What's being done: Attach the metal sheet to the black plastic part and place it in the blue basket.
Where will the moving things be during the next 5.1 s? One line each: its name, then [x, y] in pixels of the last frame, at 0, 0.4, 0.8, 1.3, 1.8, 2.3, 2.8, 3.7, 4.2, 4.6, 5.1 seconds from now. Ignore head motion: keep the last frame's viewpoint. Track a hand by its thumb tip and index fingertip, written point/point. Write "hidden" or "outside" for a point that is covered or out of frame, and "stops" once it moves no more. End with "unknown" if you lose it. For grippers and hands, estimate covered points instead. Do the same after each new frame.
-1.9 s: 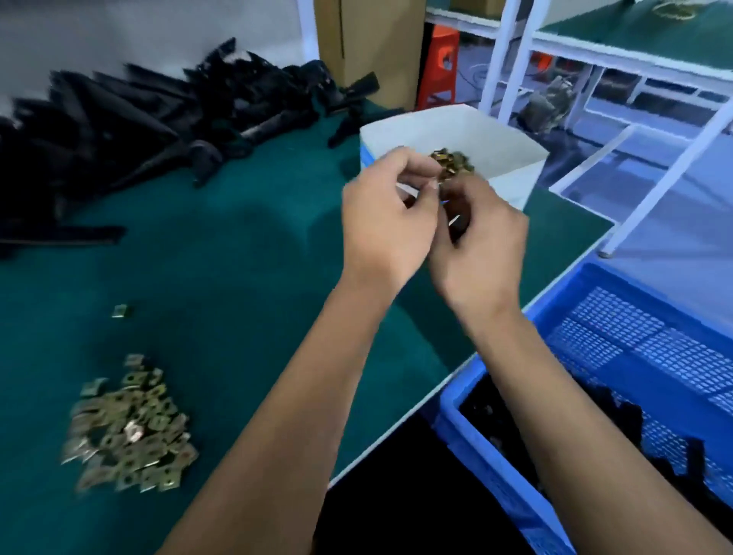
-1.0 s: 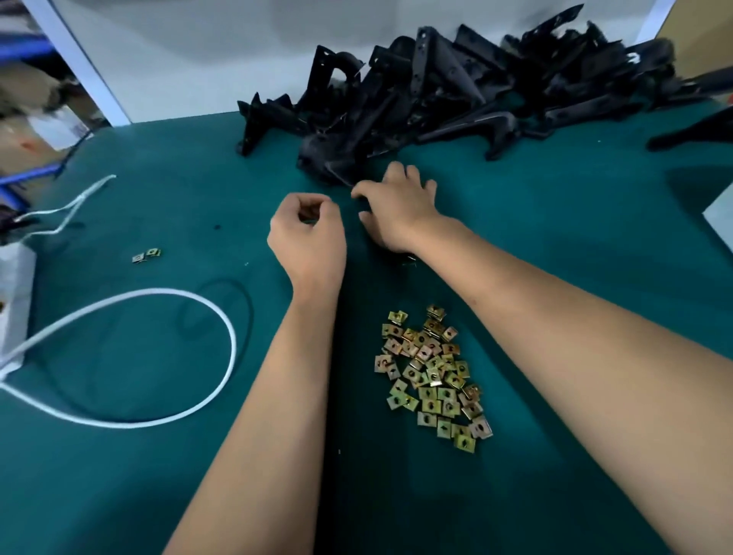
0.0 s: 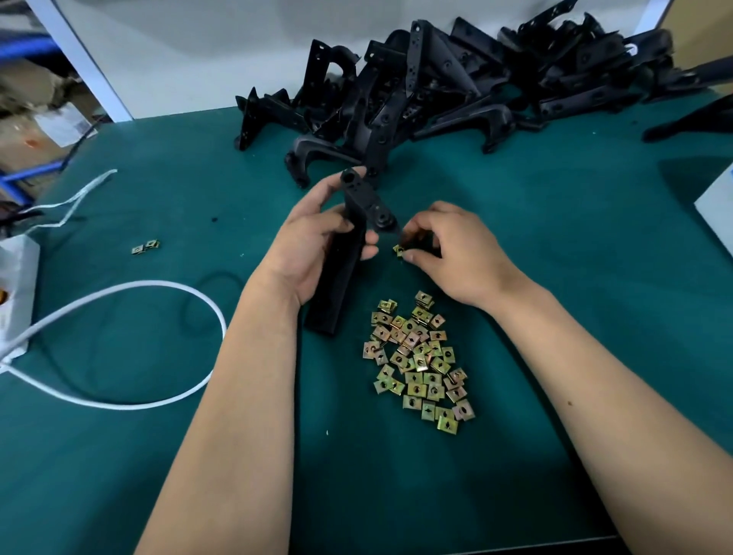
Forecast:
black plastic bracket: [347, 243] [345, 242] [348, 252] [351, 255] [355, 257] [369, 253] [363, 254] [366, 254] [335, 249] [319, 245] [320, 246]
left hand: [349, 230]/[366, 180] [381, 238]/[359, 189] [386, 244]/[375, 217] [390, 245]/[381, 228] [387, 251]/[381, 226] [405, 238]/[386, 222] [399, 244]/[388, 224] [405, 234]/[392, 221] [372, 214]/[355, 208] [345, 228]/[336, 187] [352, 213]/[356, 201]
right hand: [402, 254]/[403, 241] [387, 251]/[395, 240] [397, 245]/[393, 235] [397, 249]/[398, 246] [410, 246]/[403, 249] [418, 240]/[423, 255] [413, 239]/[411, 248] [411, 227]/[414, 240] [425, 228]/[411, 223] [409, 246]/[407, 236] [396, 248]/[392, 236]

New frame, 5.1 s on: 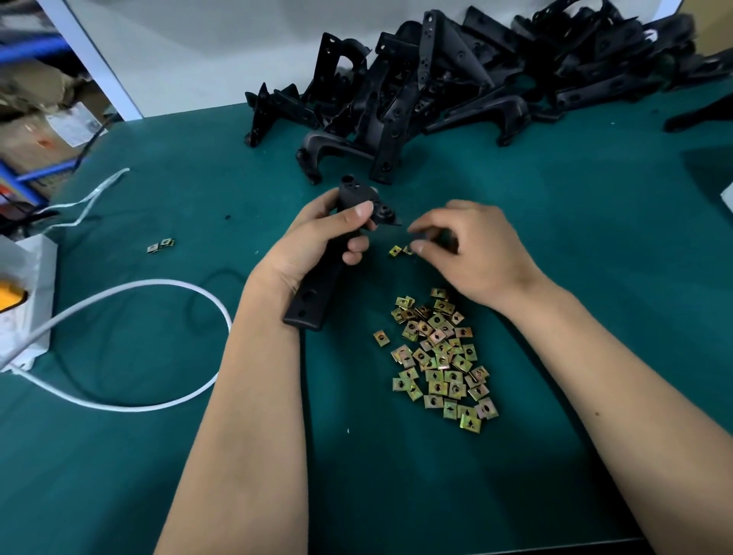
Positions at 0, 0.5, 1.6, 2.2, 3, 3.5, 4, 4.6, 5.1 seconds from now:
black plastic bracket: [336, 243] [347, 244] [354, 251] [356, 252] [354, 253] [352, 255] [352, 255] [349, 251] [331, 243]
small brass metal clip: [408, 249] hidden [423, 236] [416, 221] [407, 228] [413, 228] [409, 233] [396, 225] [374, 201]
left hand: [368, 208]/[371, 196] [379, 213]/[379, 198] [393, 222]/[378, 211] [401, 239]/[390, 203] [401, 241]/[390, 204] [400, 245]/[391, 203] [403, 247]/[395, 201] [396, 234]/[382, 196] [365, 212]/[355, 197]
right hand: [412, 243]/[408, 231] [415, 242]/[428, 235] [433, 230]/[414, 231] [419, 222]/[413, 216] [412, 228]/[411, 219] [416, 216]/[416, 237] [406, 221]/[414, 243] [420, 211]/[401, 224] [393, 258]/[386, 244]

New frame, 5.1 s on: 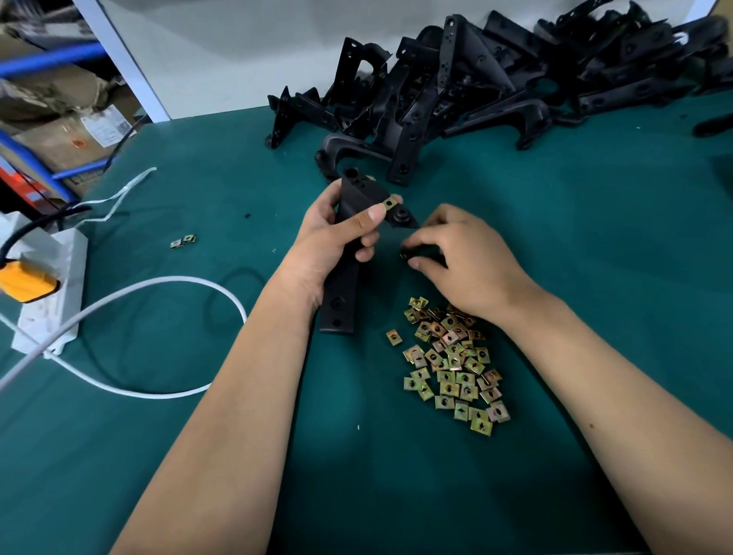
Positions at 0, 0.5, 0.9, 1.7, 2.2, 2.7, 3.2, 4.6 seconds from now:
black plastic bracket: [347, 243] [356, 254] [362, 256] [371, 261] [371, 262] [373, 258] [375, 258] [373, 250]
small brass metal clip: [391, 203] [408, 229] [417, 245] [426, 256] [426, 258] [427, 251] [428, 250] [415, 225]
small brass metal clip: [404, 255] [431, 223] [428, 208] [423, 218] [416, 219] [416, 216] [418, 216] [394, 198]
left hand: [382, 213]/[372, 198] [399, 236]/[386, 208] [404, 226]/[401, 210] [413, 233]/[411, 224] [415, 234]/[412, 225] [404, 213]/[407, 223] [405, 212]/[407, 225] [378, 200]/[391, 184]
right hand: [408, 260]/[401, 246] [441, 217]/[425, 224] [435, 216]/[435, 210] [425, 219]/[426, 212] [418, 221]/[420, 218] [437, 205]/[422, 215] [437, 206]/[422, 216] [401, 234]/[413, 236]

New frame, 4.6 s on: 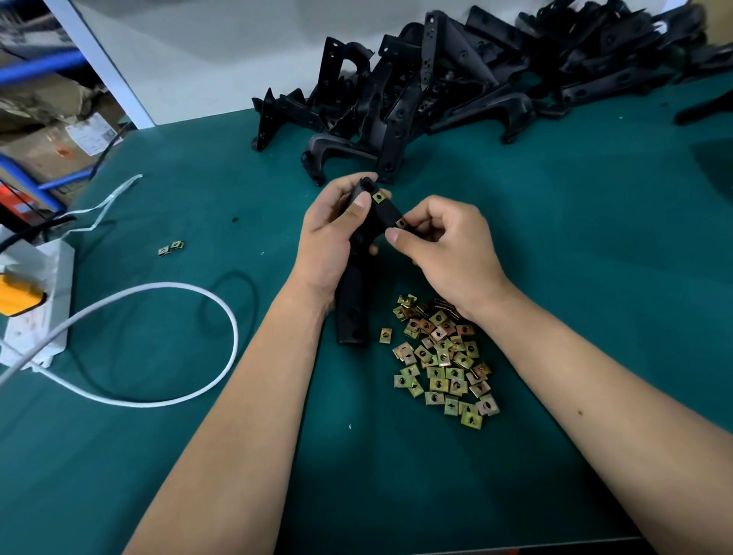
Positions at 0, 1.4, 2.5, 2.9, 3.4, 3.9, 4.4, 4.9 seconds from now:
black plastic bracket: [360, 249] outside hidden hidden hidden hidden hidden hidden
black plastic bracket: [395, 137] [395, 137] [395, 137] [395, 137] [395, 137] [409, 136] [312, 202] [356, 212]
left hand: [363, 199]/[375, 183] outside outside [657, 163]/[656, 185] [341, 179]/[351, 183] [344, 165]/[354, 179] [321, 178]/[324, 172] [355, 167]/[380, 176]
right hand: [387, 232]/[399, 234] outside outside [572, 260]/[587, 278] [381, 200]/[372, 151] [432, 156]/[415, 149] [407, 262]/[399, 263] [412, 256]/[406, 249]

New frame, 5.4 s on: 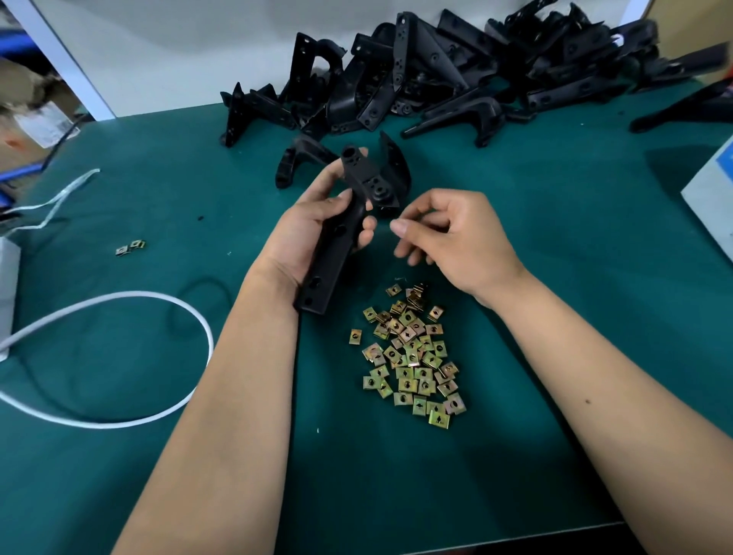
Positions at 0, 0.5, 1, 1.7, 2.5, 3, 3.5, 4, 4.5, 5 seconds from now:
black plastic bracket: [342, 227] [349, 238] [349, 239] [350, 241] [344, 232] [336, 228] [340, 238] [352, 243] [352, 245] [363, 253]
small brass metal clip: [400, 233] [416, 207] [411, 203] [408, 211] [385, 194] [373, 184] [384, 197] [400, 207] [403, 212] [420, 232]
small brass metal clip: [393, 289] [393, 289] [393, 289] [393, 289] [393, 289] [392, 294] [414, 221] [419, 196] [413, 202] [423, 200]
left hand: [355, 201]/[366, 161] [388, 221]/[386, 181] [391, 222]/[380, 187] [395, 228]/[384, 193] [380, 211]/[369, 188] [361, 193]/[355, 188] [366, 193]/[364, 198] [379, 201]/[384, 193] [383, 205]/[388, 197] [401, 211]/[404, 201]
right hand: [395, 225]/[402, 230] [413, 195]/[416, 208] [417, 207]/[412, 204] [411, 211]/[412, 207] [406, 196]/[411, 208] [380, 290]/[394, 290] [418, 218]/[405, 210] [426, 198]/[421, 190] [422, 206]/[405, 199] [430, 197]/[433, 199]

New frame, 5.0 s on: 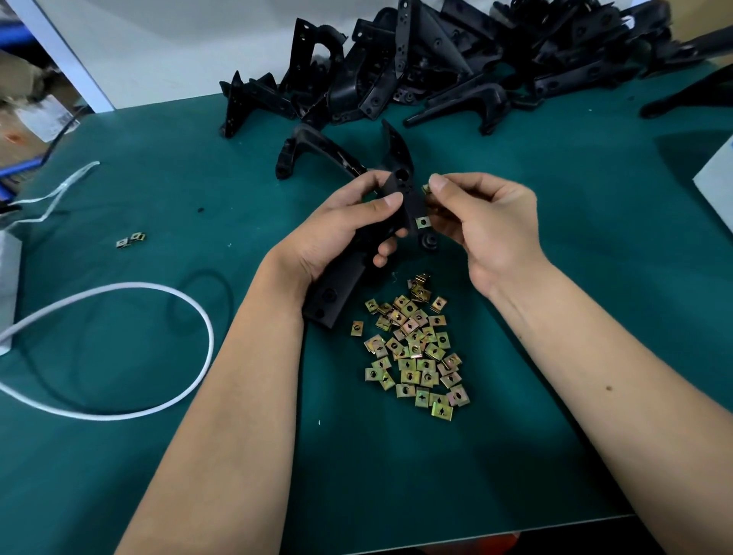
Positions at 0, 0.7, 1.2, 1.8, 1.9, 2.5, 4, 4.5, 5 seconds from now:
black plastic bracket: [364, 244] [367, 244] [367, 246] [368, 244] [368, 244] [371, 244] [365, 229] [373, 232] [673, 208]
small brass metal clip: [423, 222] [426, 229] [428, 233] [427, 229] [427, 229] [431, 231] [418, 194] [423, 201] outside
small brass metal clip: [426, 189] [421, 192] [421, 193] [420, 191] [420, 191] [423, 193] [394, 164] [404, 169] hidden
left hand: [403, 200]/[406, 190] [406, 206]/[410, 198] [409, 207]/[416, 196] [406, 206]/[411, 191] [405, 206]/[411, 190] [411, 206]/[415, 196] [391, 180]/[389, 177] [398, 182]/[397, 185] outside
right hand: [433, 186]/[436, 187] [424, 192]/[429, 181] [424, 191]/[429, 170] [424, 189]/[416, 195] [423, 191]/[418, 199] [427, 189]/[438, 202] [396, 197]/[409, 203] [401, 199]/[412, 206] outside

